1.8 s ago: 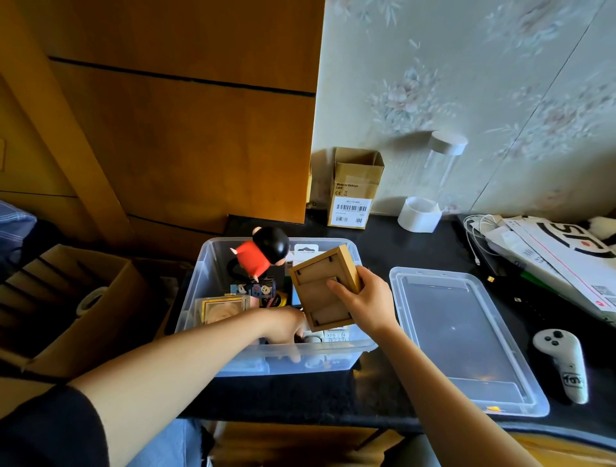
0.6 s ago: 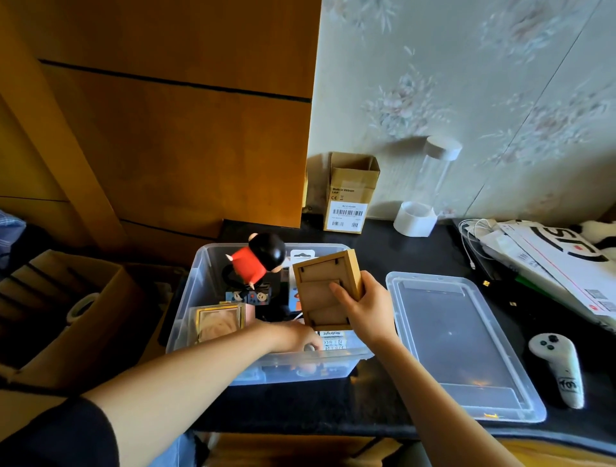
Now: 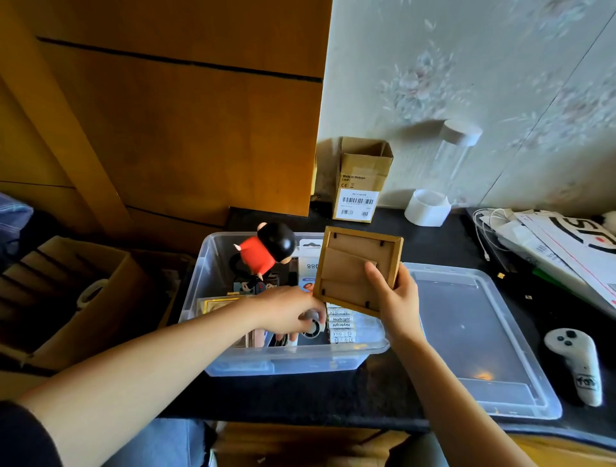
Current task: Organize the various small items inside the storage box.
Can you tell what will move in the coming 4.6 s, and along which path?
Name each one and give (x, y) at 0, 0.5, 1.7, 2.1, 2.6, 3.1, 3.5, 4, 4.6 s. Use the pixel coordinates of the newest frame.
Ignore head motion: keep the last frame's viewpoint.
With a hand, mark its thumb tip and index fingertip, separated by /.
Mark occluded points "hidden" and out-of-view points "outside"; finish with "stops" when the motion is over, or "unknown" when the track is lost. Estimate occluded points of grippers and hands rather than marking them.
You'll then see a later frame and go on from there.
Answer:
wooden photo frame: (357, 272) (333, 292) (303, 328) (302, 329) (304, 328) (318, 333) (318, 334) (307, 330) (301, 328)
small white handheld fan: (311, 326) hidden hidden (320, 294) (320, 294) (320, 294) (320, 294) (320, 294) hidden
left hand: (312, 322)/(323, 324) (296, 286)/(300, 294) (311, 294)/(315, 290) (315, 297)/(300, 313) (320, 336)/(310, 335) (297, 330)/(303, 325) (302, 340)/(308, 319) (263, 333)/(267, 333) (259, 340)/(257, 321)
right hand: (369, 263)/(368, 260) (345, 286)/(346, 275) (305, 331)/(309, 318) (309, 337)/(301, 308) (307, 339)/(306, 313) (328, 337)/(326, 324) (332, 334)/(326, 322) (319, 336)/(313, 315) (309, 333)/(303, 300)

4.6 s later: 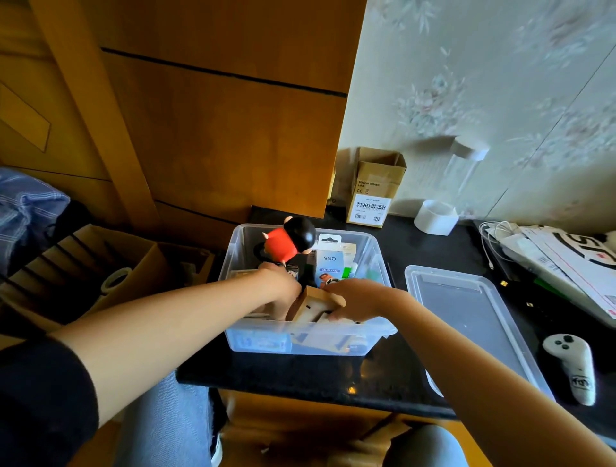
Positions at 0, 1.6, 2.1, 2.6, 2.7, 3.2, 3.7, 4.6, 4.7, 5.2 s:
wooden photo frame: (318, 311) (332, 304) (329, 305) (323, 315) (320, 314) (319, 316) (326, 317) (309, 323) (308, 329) (311, 333)
light blue wipes packet: (262, 341) (262, 341) (262, 341) (262, 341) (262, 341) (259, 339) (274, 319) (282, 273) (285, 274) (273, 259)
small white handheld fan: (335, 287) (335, 287) (335, 287) (335, 287) (335, 287) (335, 287) (335, 287) (335, 287) (335, 287) (332, 300)
left hand: (281, 318)/(279, 302) (296, 337)/(286, 330) unknown
right hand: (325, 315)/(320, 287) (343, 308)/(344, 295) (342, 310)/(343, 296) (335, 312)/(322, 297) (333, 311)/(320, 297) (308, 311)/(309, 303) (324, 302)/(321, 302) (299, 308)/(311, 307) (297, 313)/(309, 315) (327, 303)/(356, 308)

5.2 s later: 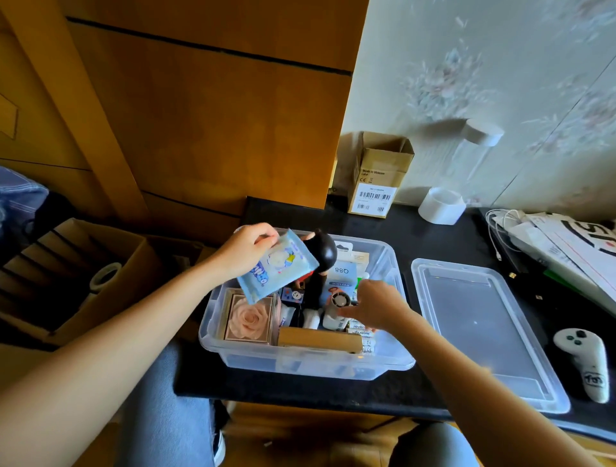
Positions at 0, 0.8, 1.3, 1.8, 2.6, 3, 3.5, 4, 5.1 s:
cartoon boy figurine in red shirt: (317, 251) (317, 251) (317, 251) (317, 251) (317, 251) (310, 252) (306, 255) stops
light blue wipes packet: (277, 267) (266, 294) stops
small white handheld fan: (340, 302) (336, 293) (341, 294) (337, 290) (340, 295) (339, 297) (331, 307) (343, 289) (343, 289)
white power bank with loop cable: (311, 320) (311, 320) (311, 320) (311, 320) (311, 320) (311, 320) (311, 320) (310, 320) (326, 317)
left hand: (275, 237)/(278, 247) (317, 256)/(302, 264) (334, 295)/(337, 285) (339, 301)/(338, 285) (311, 278)/(316, 278) (293, 280)/(293, 269) (289, 272)/(277, 279) (286, 261)/(275, 265) (289, 263)/(285, 267)
right hand: (334, 307)/(365, 312) (326, 298)/(346, 302) (366, 336)/(341, 332) (371, 330)/(345, 323) (332, 304)/(344, 294) (332, 299)/(337, 285) (328, 300)/(332, 300) (309, 317)/(309, 317) (309, 315)/(315, 321)

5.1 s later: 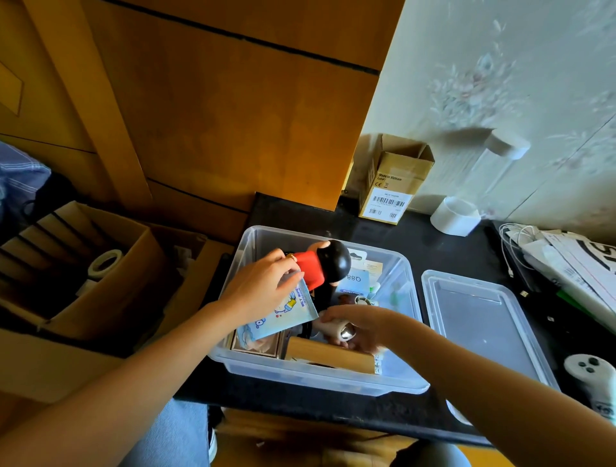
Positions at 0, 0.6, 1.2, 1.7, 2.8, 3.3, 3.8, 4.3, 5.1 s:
light blue wipes packet: (283, 310) (283, 310) (283, 310) (283, 310) (283, 310) (283, 310) (283, 310) (283, 310) (248, 302)
white power bank with loop cable: (337, 330) (365, 327) (363, 318) (359, 321) (353, 334) stops
left hand: (301, 270)/(295, 274) (303, 277)/(303, 267) (367, 298)/(359, 288) (363, 314)/(356, 310) (343, 333)/(330, 319) (355, 305)/(340, 304) (357, 302)/(344, 300) (311, 258)/(321, 256) (255, 268)/(258, 277)
right hand: (318, 325)/(323, 332) (352, 330)/(354, 328) (348, 323)/(351, 306) (343, 327)/(351, 309) (365, 321)/(363, 326) (364, 325)/(360, 312) (373, 326)/(365, 306) (350, 262)/(354, 245) (325, 236)/(337, 242)

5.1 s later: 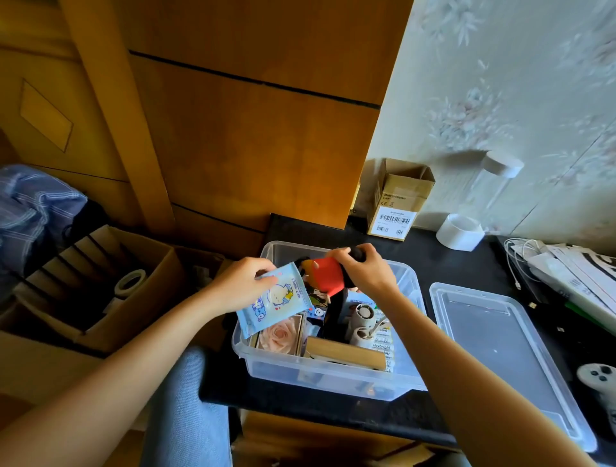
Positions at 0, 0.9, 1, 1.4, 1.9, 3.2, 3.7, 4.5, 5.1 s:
cartoon boy figurine in red shirt: (332, 272) (382, 281) (384, 279) (387, 279) (370, 289) (371, 324) stops
light blue wipes packet: (273, 299) (313, 298) (321, 301) (356, 317) (345, 330) stops
cartoon-patterned strap: (316, 308) (316, 308) (316, 308) (316, 308) (316, 308) (298, 287) (302, 270) (302, 273) (303, 279)
left hand: (275, 277)/(278, 285) (306, 270)/(313, 271) (313, 273)/(320, 273) (336, 292)/(342, 283) (299, 280)/(310, 279) (305, 352)/(305, 307) (284, 270)/(281, 277) (298, 265)/(294, 251) (290, 275)/(297, 277)
right hand: (336, 248)/(348, 254) (399, 262)/(392, 259) (401, 258)/(396, 257) (394, 263)/(406, 259) (384, 270)/(393, 260) (312, 300)/(301, 271) (306, 275)/(314, 254) (320, 266)/(319, 248) (275, 326)/(293, 328)

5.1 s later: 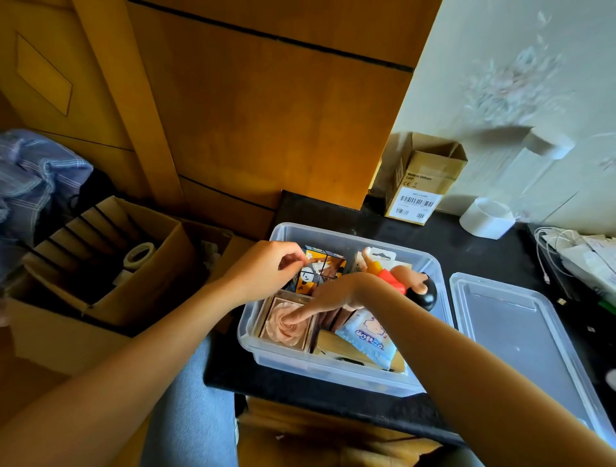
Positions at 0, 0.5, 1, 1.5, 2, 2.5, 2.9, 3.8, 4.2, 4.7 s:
light blue wipes packet: hidden (293, 326) (293, 326) (287, 329) (281, 334) (340, 262) (372, 263) stops
clear box with pink rose: (287, 323) (301, 283) (291, 245) (293, 238) (293, 240) (275, 230) (312, 251) (292, 235) (303, 233) (291, 230)
coiled black cable: hidden hidden hidden hidden hidden (361, 245) (392, 245) stops
yellow lip balm tube and pen: hidden (270, 332) (270, 332) (270, 332) (270, 332) (270, 332) (270, 332) (273, 332) (281, 334) (334, 271)
left hand: (302, 262)/(309, 264) (295, 243)/(301, 241) (289, 229)/(284, 220) (283, 229)/(283, 214) (284, 230)/(283, 214) (256, 219)/(273, 217) (302, 237)/(305, 227) (280, 226)/(286, 215) (293, 225)/(292, 214) (286, 216)/(281, 211)
right hand: (284, 315)/(303, 316) (314, 260)/(312, 271) (320, 271)/(316, 289) (293, 321)/(303, 301) (289, 340)/(290, 309) (352, 253)/(353, 237) (389, 258)/(397, 245) (299, 330)/(263, 324) (287, 331)/(281, 332) (311, 285)/(320, 285)

